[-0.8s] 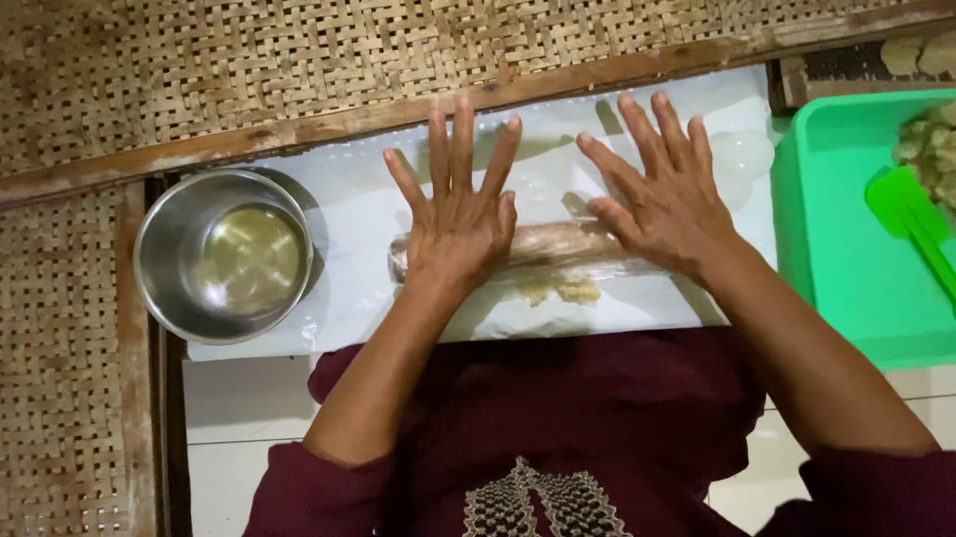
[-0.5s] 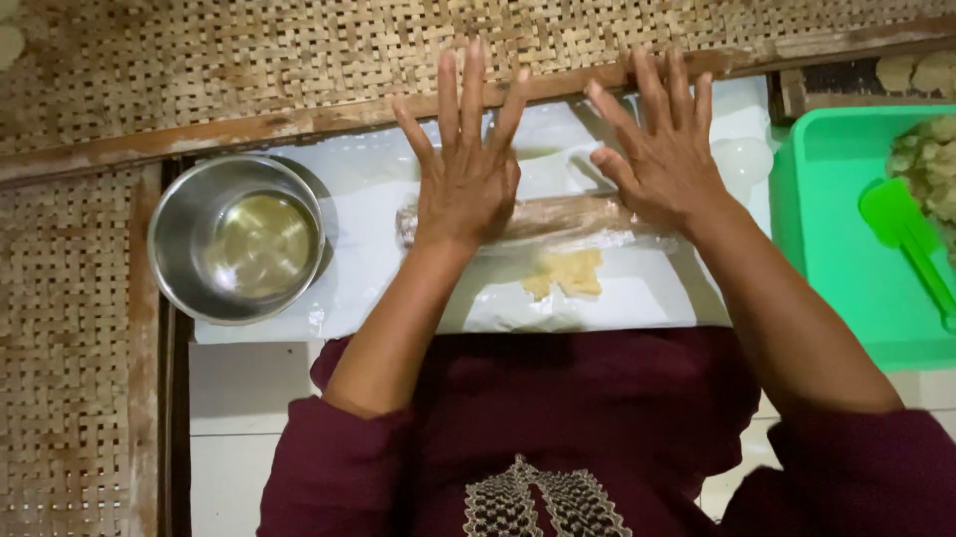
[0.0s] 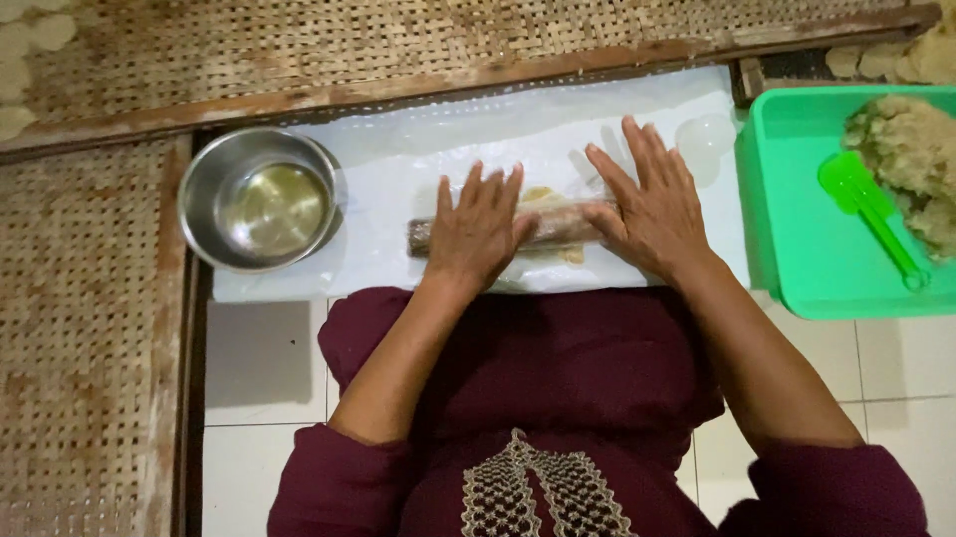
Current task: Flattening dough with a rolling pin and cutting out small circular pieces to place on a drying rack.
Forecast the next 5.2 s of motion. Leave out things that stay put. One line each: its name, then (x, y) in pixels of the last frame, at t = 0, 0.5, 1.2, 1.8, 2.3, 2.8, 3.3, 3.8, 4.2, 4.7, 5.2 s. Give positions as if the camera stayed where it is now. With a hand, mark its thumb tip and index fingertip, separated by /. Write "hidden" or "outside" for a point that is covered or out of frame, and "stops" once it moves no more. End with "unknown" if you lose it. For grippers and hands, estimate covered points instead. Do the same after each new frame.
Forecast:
plastic-wrapped wooden rolling pin: (535, 228) (569, 107) (531, 192) (533, 206) (532, 208) (530, 186) (543, 213) (436, 180) (439, 170) (446, 180) (446, 180)
small translucent round cutter: (705, 139) (705, 139) (705, 139) (705, 139) (705, 139) (705, 139) (705, 139) (705, 139) (706, 131) (589, 171) (531, 194)
left hand: (528, 218)/(513, 164) (548, 154)/(581, 69) (540, 160)/(534, 86) (529, 178)/(510, 120) (526, 186)/(511, 126) (519, 143)/(506, 81) (514, 236)/(511, 203) (423, 226)/(392, 186) (427, 213)/(390, 158) (459, 212)/(468, 184) (459, 208)/(470, 183)
right hand: (586, 212)/(594, 151) (659, 179)/(667, 96) (588, 164)/(590, 112) (589, 174)/(590, 125) (592, 164)/(589, 123) (581, 131)/(585, 80) (620, 189)/(622, 132) (739, 173)/(739, 119) (704, 164)/(718, 121) (603, 189)/(584, 146) (556, 216)/(525, 180)

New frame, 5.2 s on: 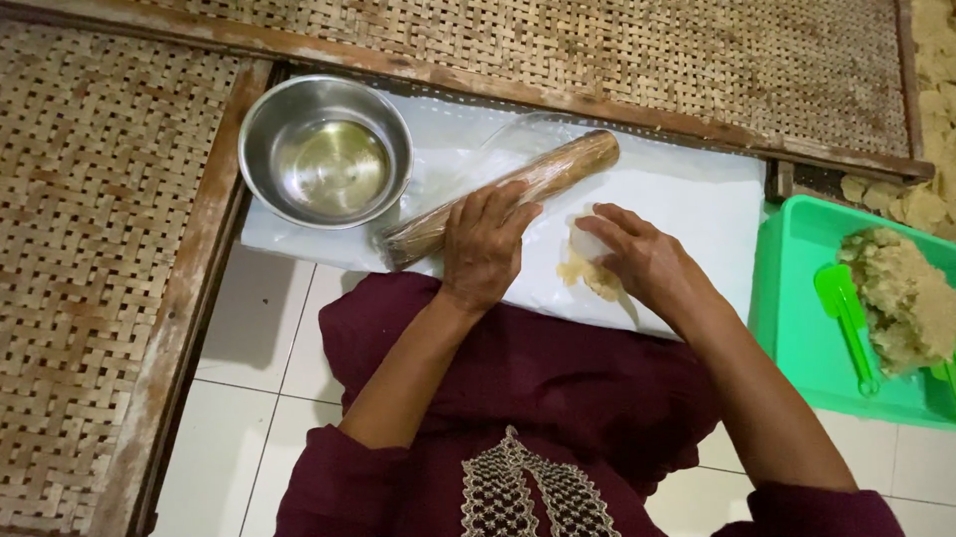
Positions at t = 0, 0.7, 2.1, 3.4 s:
small translucent round cutter: (592, 237) (597, 236) (592, 241) (641, 220)
right hand: (600, 263)/(584, 221) (594, 260)/(596, 209) (607, 265)/(580, 218) (642, 238)/(649, 219)

